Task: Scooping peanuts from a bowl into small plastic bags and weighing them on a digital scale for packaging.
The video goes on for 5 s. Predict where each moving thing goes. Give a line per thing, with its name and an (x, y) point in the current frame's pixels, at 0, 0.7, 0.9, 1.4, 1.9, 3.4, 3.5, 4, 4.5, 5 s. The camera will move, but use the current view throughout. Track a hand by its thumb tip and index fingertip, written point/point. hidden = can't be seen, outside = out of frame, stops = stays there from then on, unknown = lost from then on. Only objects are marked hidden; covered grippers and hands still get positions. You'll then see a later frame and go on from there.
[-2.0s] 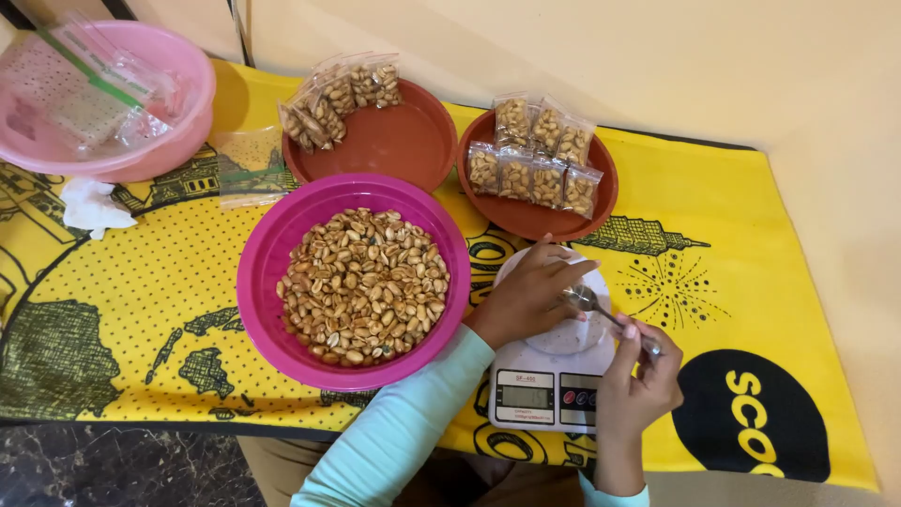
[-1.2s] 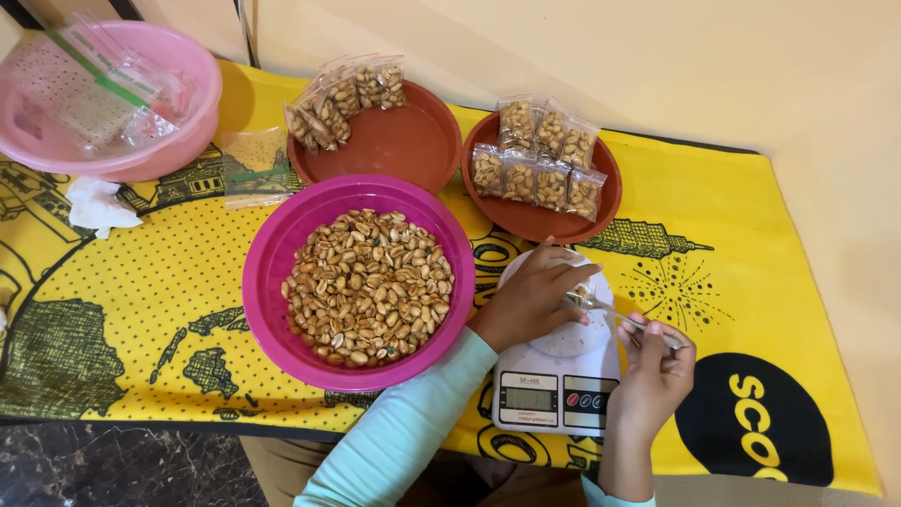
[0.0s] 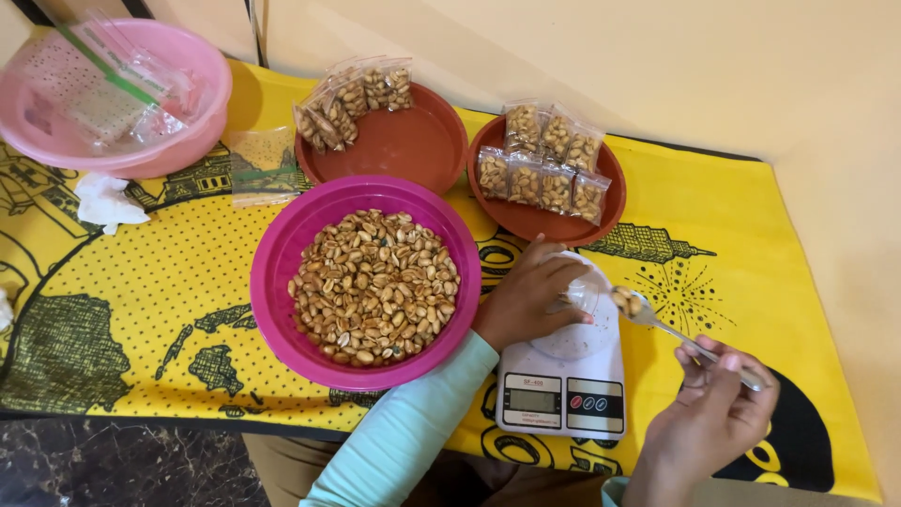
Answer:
metal spoon: (681, 338) (541, 314) (678, 329) (668, 351) (657, 346) (650, 338) (650, 338) (650, 340) (650, 341) (662, 343)
left hand: (590, 322)/(589, 274) (575, 307)/(579, 267) (573, 298)/(578, 267) (570, 292)/(576, 265) (559, 300)/(578, 269) (583, 325)/(595, 268) (583, 325)/(596, 269) (586, 327)/(599, 270) stops
right hand: (737, 360)/(732, 358) (571, 346)/(571, 338) (732, 353)/(718, 349) (730, 369)/(712, 367) (707, 363)/(697, 362) (692, 355)/(688, 354) (692, 355)/(688, 354) (693, 357)/(690, 355) (693, 360)/(691, 357) (707, 361)/(704, 360)

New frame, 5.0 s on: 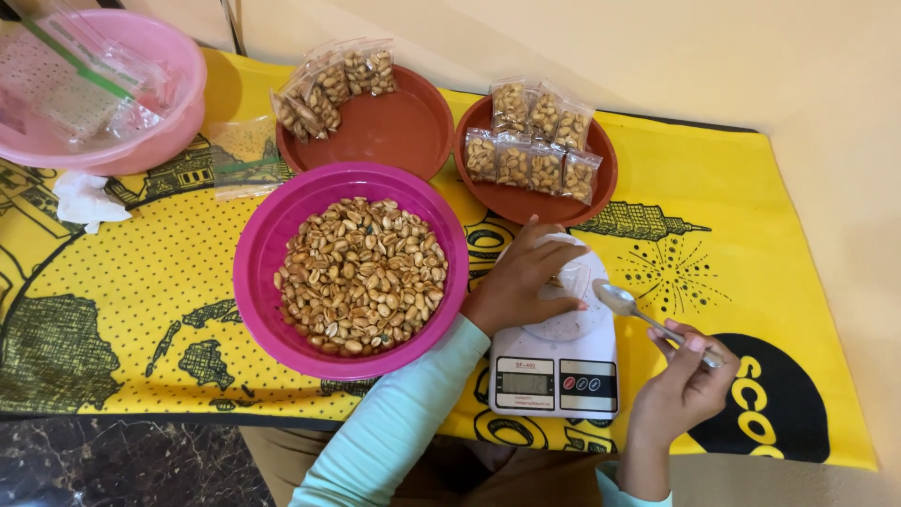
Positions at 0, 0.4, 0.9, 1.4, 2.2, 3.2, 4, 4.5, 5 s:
metal spoon: (653, 323) (697, 335) (641, 325) (608, 310) (622, 309) (649, 328) (662, 316) (637, 319) (609, 308)
right hand: (698, 338)/(696, 337) (749, 353)/(742, 353) (685, 338)/(681, 335) (636, 320)/(635, 316) (663, 320)/(653, 316) (699, 340)/(695, 338) (713, 328)/(711, 323) (677, 327)/(672, 322) (649, 313)/(642, 308)

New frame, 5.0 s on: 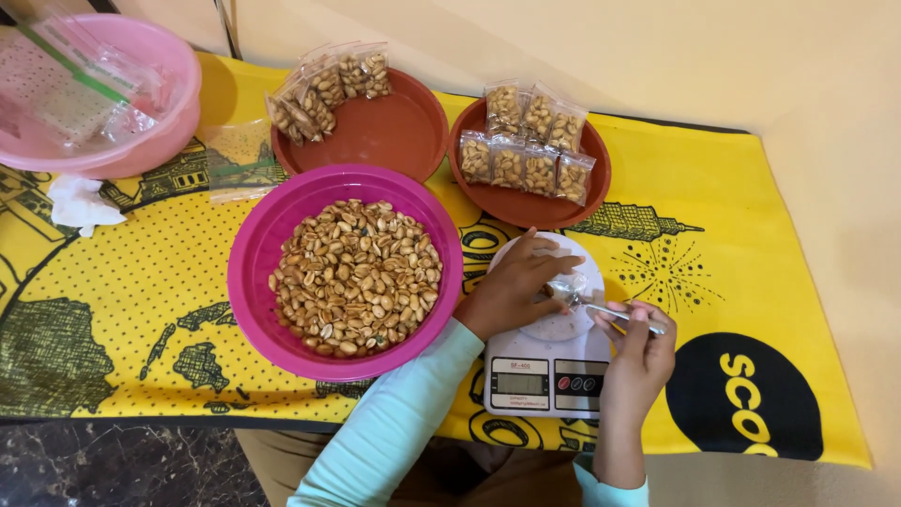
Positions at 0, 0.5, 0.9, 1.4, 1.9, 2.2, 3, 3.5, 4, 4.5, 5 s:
metal spoon: (602, 308) (606, 309) (604, 308) (597, 305) (610, 306) (623, 311) (607, 308) (608, 308) (637, 319) (670, 329) (404, 311)
left hand: (566, 306)/(581, 262) (569, 307)/(580, 263) (560, 307)/(572, 250) (555, 299)/(570, 257) (557, 292)/(571, 260) (566, 297)/(568, 271) (564, 301)/(563, 284) (566, 303)/(560, 285) (566, 299)/(560, 284) (565, 288)/(558, 264) (561, 290)/(555, 268)
right hand: (642, 313)/(636, 307) (643, 319)/(645, 312) (635, 318)/(637, 313) (633, 311)/(629, 304) (649, 314)/(641, 311) (665, 319)/(659, 314) (647, 312)/(639, 307) (648, 311)/(639, 309) (677, 326)/(672, 322) (720, 342)/(718, 340) (424, 336)/(418, 318)

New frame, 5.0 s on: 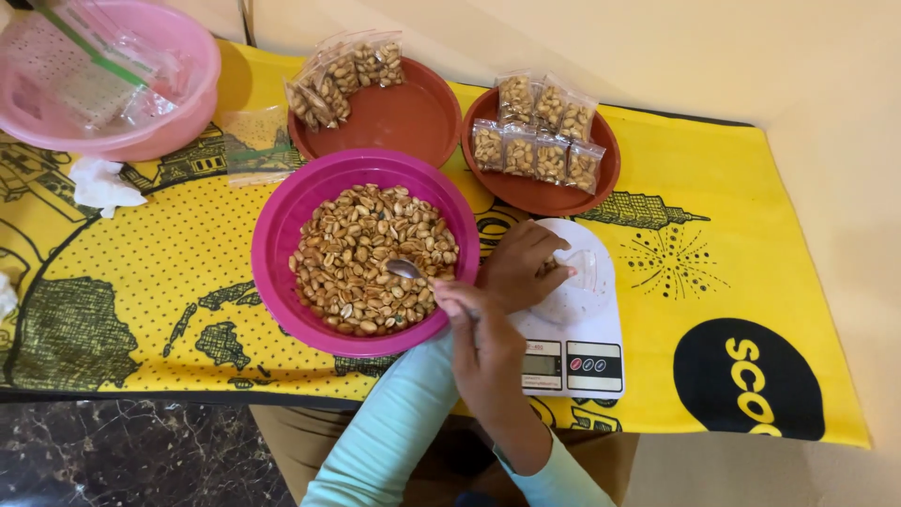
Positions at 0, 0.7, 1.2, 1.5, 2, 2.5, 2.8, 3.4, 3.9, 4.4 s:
metal spoon: (431, 283) (659, 299) (654, 295) (655, 297) (619, 290) (623, 290) (617, 288) (626, 293) (693, 313) (665, 311)
left hand: (573, 272)/(567, 251) (566, 285)/(575, 256) (580, 293)/(586, 246) (587, 290)/(600, 241) (586, 294)/(603, 250) (587, 297)/(601, 249) (586, 294)/(601, 250) (585, 295)/(600, 248) (582, 275)/(584, 239) (561, 247)/(561, 245)
right hand: (450, 307)/(443, 290) (701, 308)/(696, 303) (693, 306)/(691, 300) (694, 309)/(691, 303) (650, 298)/(645, 290) (659, 293)/(649, 286) (651, 289)/(642, 282) (672, 301)/(664, 294) (740, 323)/(734, 320) (714, 320)/(708, 317)

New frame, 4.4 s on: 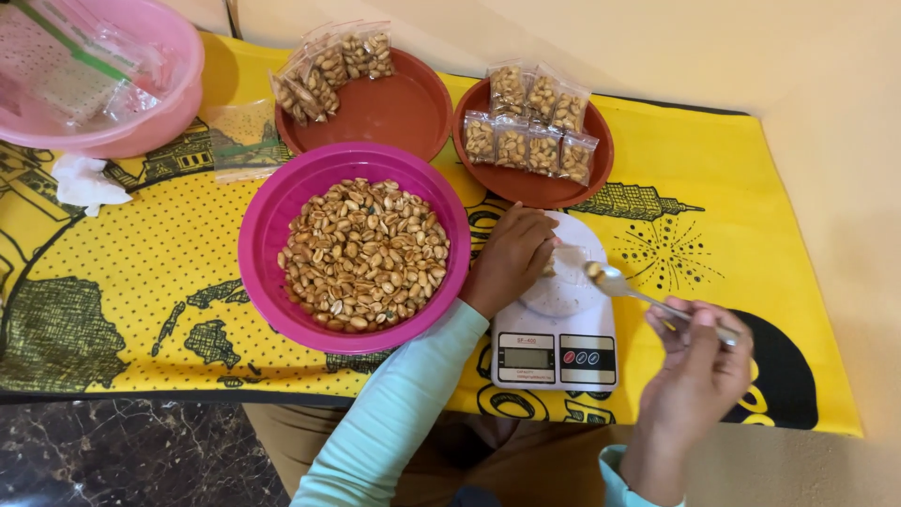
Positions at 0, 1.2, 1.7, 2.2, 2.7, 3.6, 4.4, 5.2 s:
metal spoon: (657, 303) (447, 288) (448, 288) (453, 288) (449, 291) (439, 285) (590, 284) (645, 314)
small clear plastic bag of peanuts: (562, 262) (567, 268) (567, 268) (567, 268) (567, 268) (567, 268) (579, 266) (586, 282)
left hand: (553, 240)/(554, 238) (541, 244)/(550, 234) (542, 250)/(550, 242) (549, 244)/(552, 237) (546, 238)/(547, 232) (544, 243)/(550, 235) (574, 293)/(579, 249) (581, 299)/(617, 258)
right hand: (707, 312)/(701, 309) (467, 303)/(461, 289) (472, 304)/(465, 290) (481, 299)/(472, 287) (478, 301)/(469, 289) (461, 294)/(452, 280) (636, 287)/(630, 287) (680, 319)/(676, 318)

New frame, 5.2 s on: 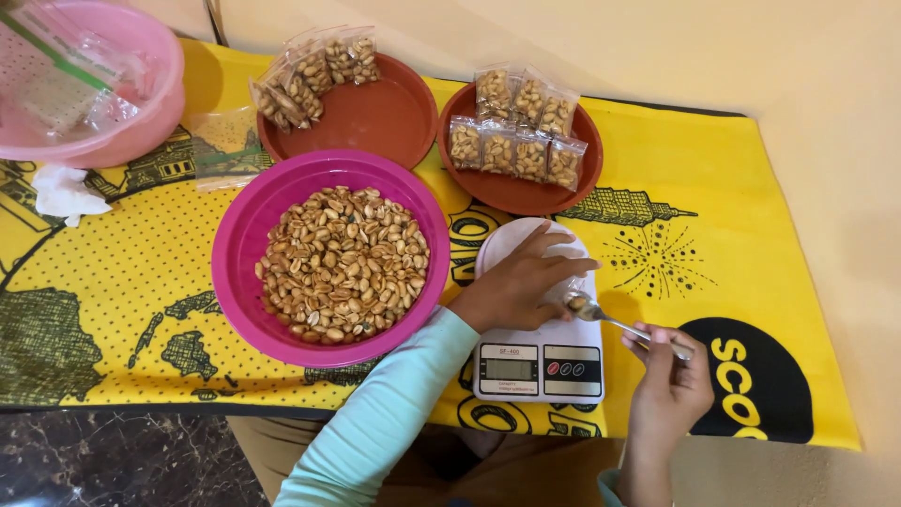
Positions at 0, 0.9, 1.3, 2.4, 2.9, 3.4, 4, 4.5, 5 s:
metal spoon: (626, 327) (690, 345) (719, 359) (696, 353) (696, 353) (661, 341) (410, 271) (425, 257) (599, 286)
small clear plastic bag of peanuts: (567, 293) (557, 285) (552, 275) stops
left hand: (563, 310)/(598, 268) (554, 270)/(564, 247) (535, 246)/(536, 251) (527, 247)/(539, 227) (538, 247)/(526, 255) (521, 249)/(531, 243) (534, 253)/(532, 248) (537, 282)/(537, 256) (554, 304)/(575, 285)
right hand: (662, 333)/(658, 332) (735, 354)/(735, 351) (770, 370)/(761, 372) (748, 364)/(740, 365) (747, 363)/(739, 364) (717, 355)/(712, 354) (418, 268)/(424, 269) (456, 241)/(456, 242) (649, 286)/(643, 292)

